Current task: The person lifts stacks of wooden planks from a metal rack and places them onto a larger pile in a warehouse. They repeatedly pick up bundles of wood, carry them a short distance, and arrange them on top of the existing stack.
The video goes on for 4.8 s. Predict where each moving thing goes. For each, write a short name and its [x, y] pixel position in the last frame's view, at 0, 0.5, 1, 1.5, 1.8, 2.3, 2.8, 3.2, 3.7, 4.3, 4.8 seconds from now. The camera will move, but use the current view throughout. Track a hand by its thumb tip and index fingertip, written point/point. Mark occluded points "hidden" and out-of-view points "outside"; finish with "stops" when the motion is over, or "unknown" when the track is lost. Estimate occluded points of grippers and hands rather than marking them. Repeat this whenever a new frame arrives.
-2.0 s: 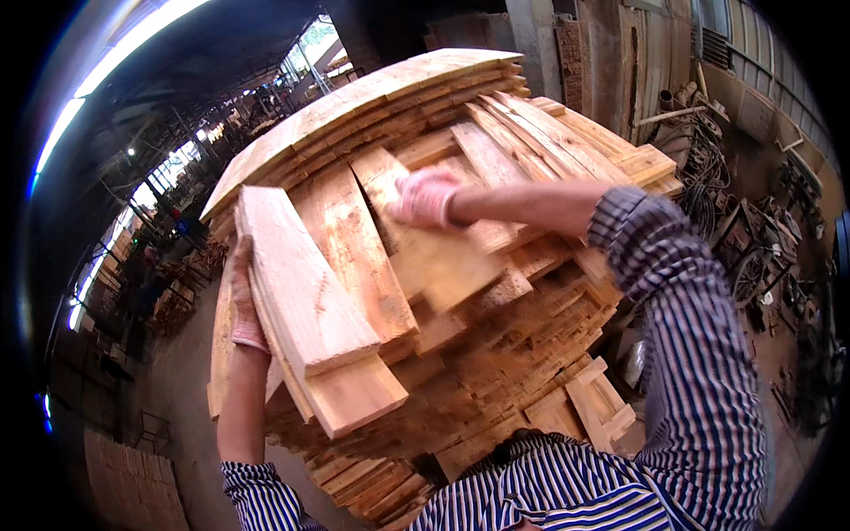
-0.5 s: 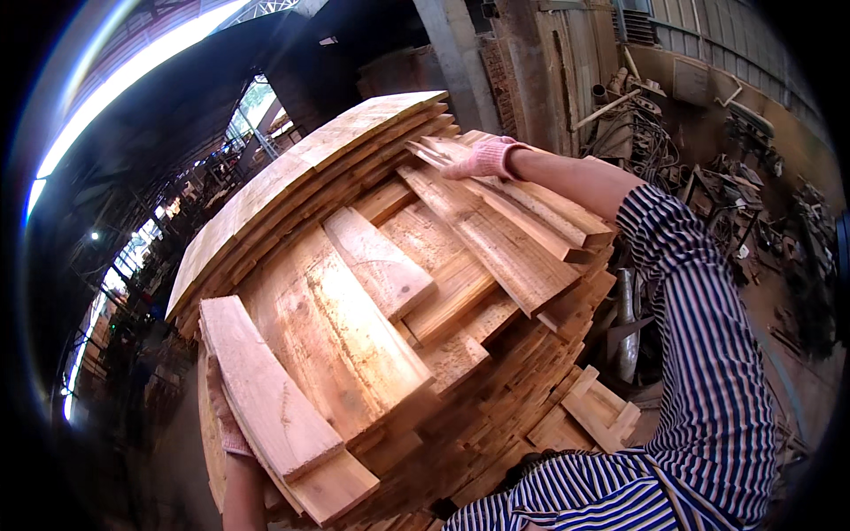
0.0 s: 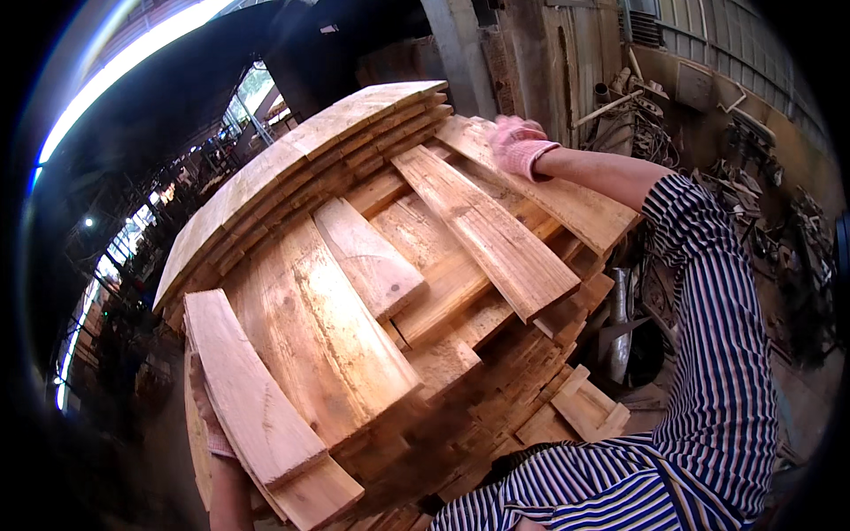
thick bundle of wooden planks: [259, 405] [257, 408] [250, 408] [236, 403] [240, 403] [379, 231] [435, 238] [436, 214] [453, 232] [481, 176] hidden
long reddish wooden plank: [485, 228] [432, 252] [440, 261] stops
tan wooden plank: [545, 186] [519, 169] [515, 194] [496, 214] stops
speckled wooden plank: [536, 179] [531, 165] [527, 152] [541, 185] [499, 204] [505, 202] [512, 199] stops
pinkish wooden plank: hidden hidden hidden hidden hidden [397, 186] [493, 162] [499, 161] [506, 160] stops
smooth light wooden plank: hidden hidden hidden hidden hidden hidden hidden [474, 180] [527, 160] [555, 143] [543, 149]
left hand: [193, 358]/[218, 329] [188, 364]/[213, 337] [189, 360]/[213, 336] [185, 353]/[210, 329] [188, 348]/[216, 324] [292, 117]/[306, 132] [373, 166]/[386, 167] [381, 125]/[406, 136] [392, 165]/[433, 176] [426, 80]/[455, 104] [579, 157]/[582, 148]
right hand: [496, 149]/[496, 134] [377, 232]/[396, 214] [452, 187]/[466, 162] [496, 174]/[508, 149] [432, 184]/[445, 169] [340, 152]/[352, 167] [482, 158]/[482, 149] [425, 152]/[414, 155] [495, 146]/[496, 139] [457, 177]/[459, 132] [631, 232]/[638, 215]

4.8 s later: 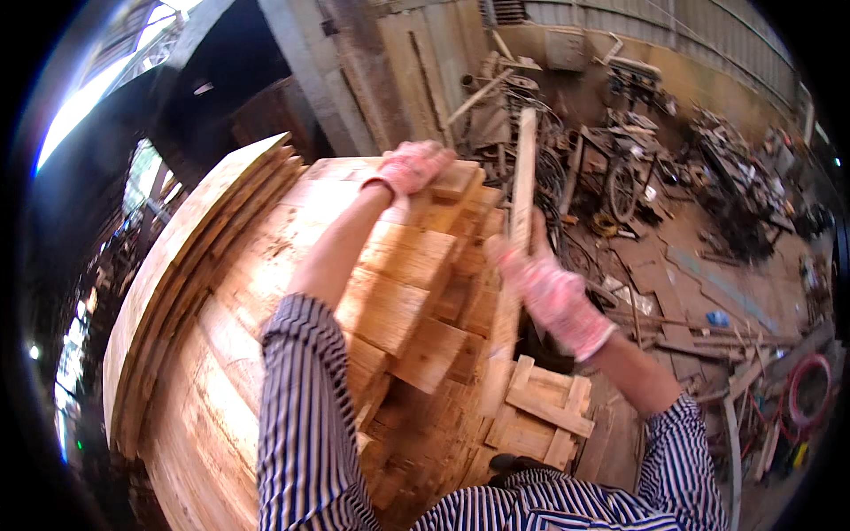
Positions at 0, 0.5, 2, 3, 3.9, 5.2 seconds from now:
smooth light wooden plank: [398, 173] [397, 174] [314, 219] hidden hidden hidden
knotted wooden plank: [511, 265] [513, 257] [376, 479] [203, 525] outside outside
left hand: [441, 166]/[445, 155] [431, 168]/[436, 161] [100, 486]/[101, 466] outside outside outside
right hand: [504, 245]/[516, 214] [525, 324]/[537, 251] [428, 465]/[373, 448] [237, 526]/[191, 511] outside outside

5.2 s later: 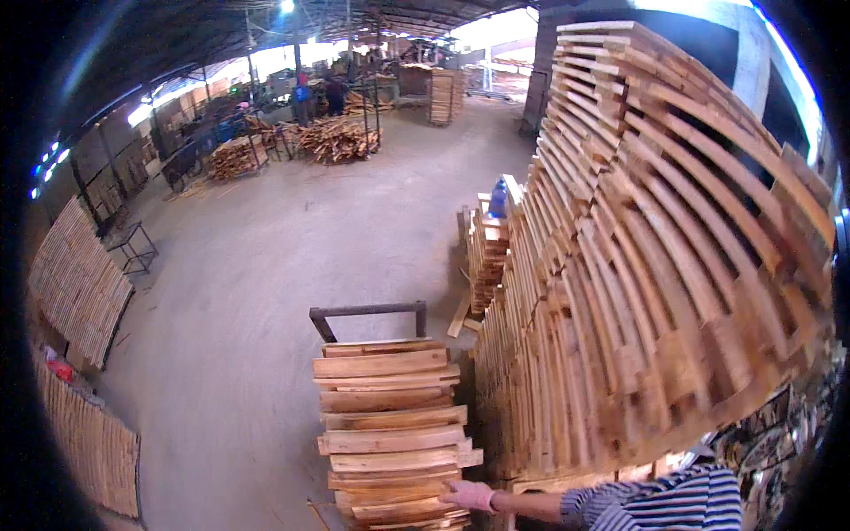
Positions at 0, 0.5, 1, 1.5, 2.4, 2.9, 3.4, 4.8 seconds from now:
small bundle of curved planks: hidden hidden [397, 439] [405, 478] [383, 462] [388, 318] [832, 223] hidden
left hand: [410, 494]/[425, 490] outside [414, 523]/[422, 518] [390, 473]/[398, 471] [389, 473]/[393, 463] [380, 423]/[395, 385] [707, 338]/[646, 284] unknown
right hand: [438, 501]/[443, 482] [417, 450]/[413, 428] [428, 444]/[425, 435] [430, 418]/[433, 398] [433, 504]/[432, 474] [492, 497]/[518, 383] unknown

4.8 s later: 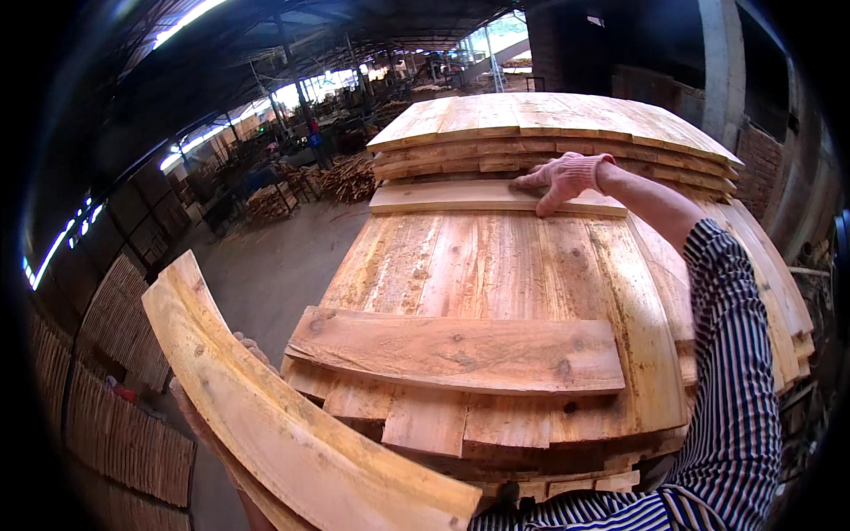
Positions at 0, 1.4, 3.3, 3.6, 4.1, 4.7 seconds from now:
knotted wooden plank: [452, 352] [452, 352] [452, 352] [452, 352] [452, 352] [496, 350]
small bundle of curved planks: [286, 425] [375, 356] hidden hidden hidden hidden
curved golden wooden plank: hidden hidden [731, 350] [715, 344] [710, 330] [755, 316]
long curved pale plank: hidden hidden [528, 301] [555, 308] [521, 322] [483, 163]
left hand: [176, 393]/[208, 341] [303, 283]/[358, 258] [440, 401]/[440, 299] [501, 392]/[488, 285] [537, 396]/[495, 272] [402, 341]/[358, 210]
right hand: [542, 217]/[516, 186] [706, 245]/[688, 208] [735, 369]/[728, 323] [748, 366]/[735, 311] [754, 371]/[746, 309] [532, 411]/[527, 348]

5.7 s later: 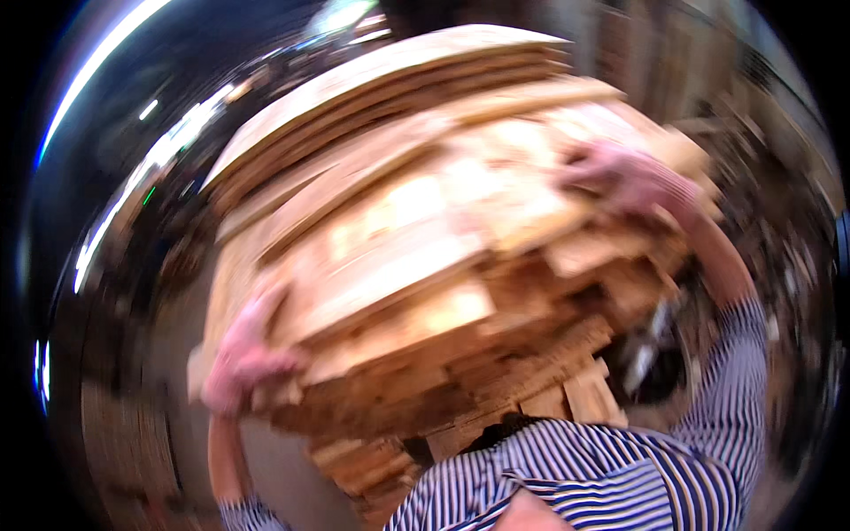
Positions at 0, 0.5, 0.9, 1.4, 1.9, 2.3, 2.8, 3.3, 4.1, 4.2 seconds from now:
knotted wooden plank: [352, 186] [352, 186] [352, 186] [347, 190] [337, 198] [550, 96] [586, 108] [539, 176] hidden hidden
curved golden wooden plank: [591, 192] [599, 190] [609, 192] [566, 192] [566, 192] [566, 192] [566, 192] [566, 192] hidden hidden
long curved pale plank: [352, 295] [368, 267] [368, 268] [338, 293] [315, 301] [307, 302] [294, 308] [278, 312] hidden hidden
left hand: [317, 368]/[286, 282] [322, 352]/[300, 268] [309, 355]/[290, 274] [309, 364]/[283, 284] [322, 351]/[293, 271] [325, 345]/[298, 268] [328, 342]/[300, 267] [281, 396]/[210, 356] outside outside
right hand: [599, 236]/[558, 187] [594, 223]/[567, 183] [594, 229]/[562, 188] [475, 198]/[438, 151] [383, 206]/[353, 171] [587, 122]/[589, 105] [554, 109]/[561, 89] [322, 331]/[309, 274] [335, 479]/[280, 450] [352, 500]/[314, 475]

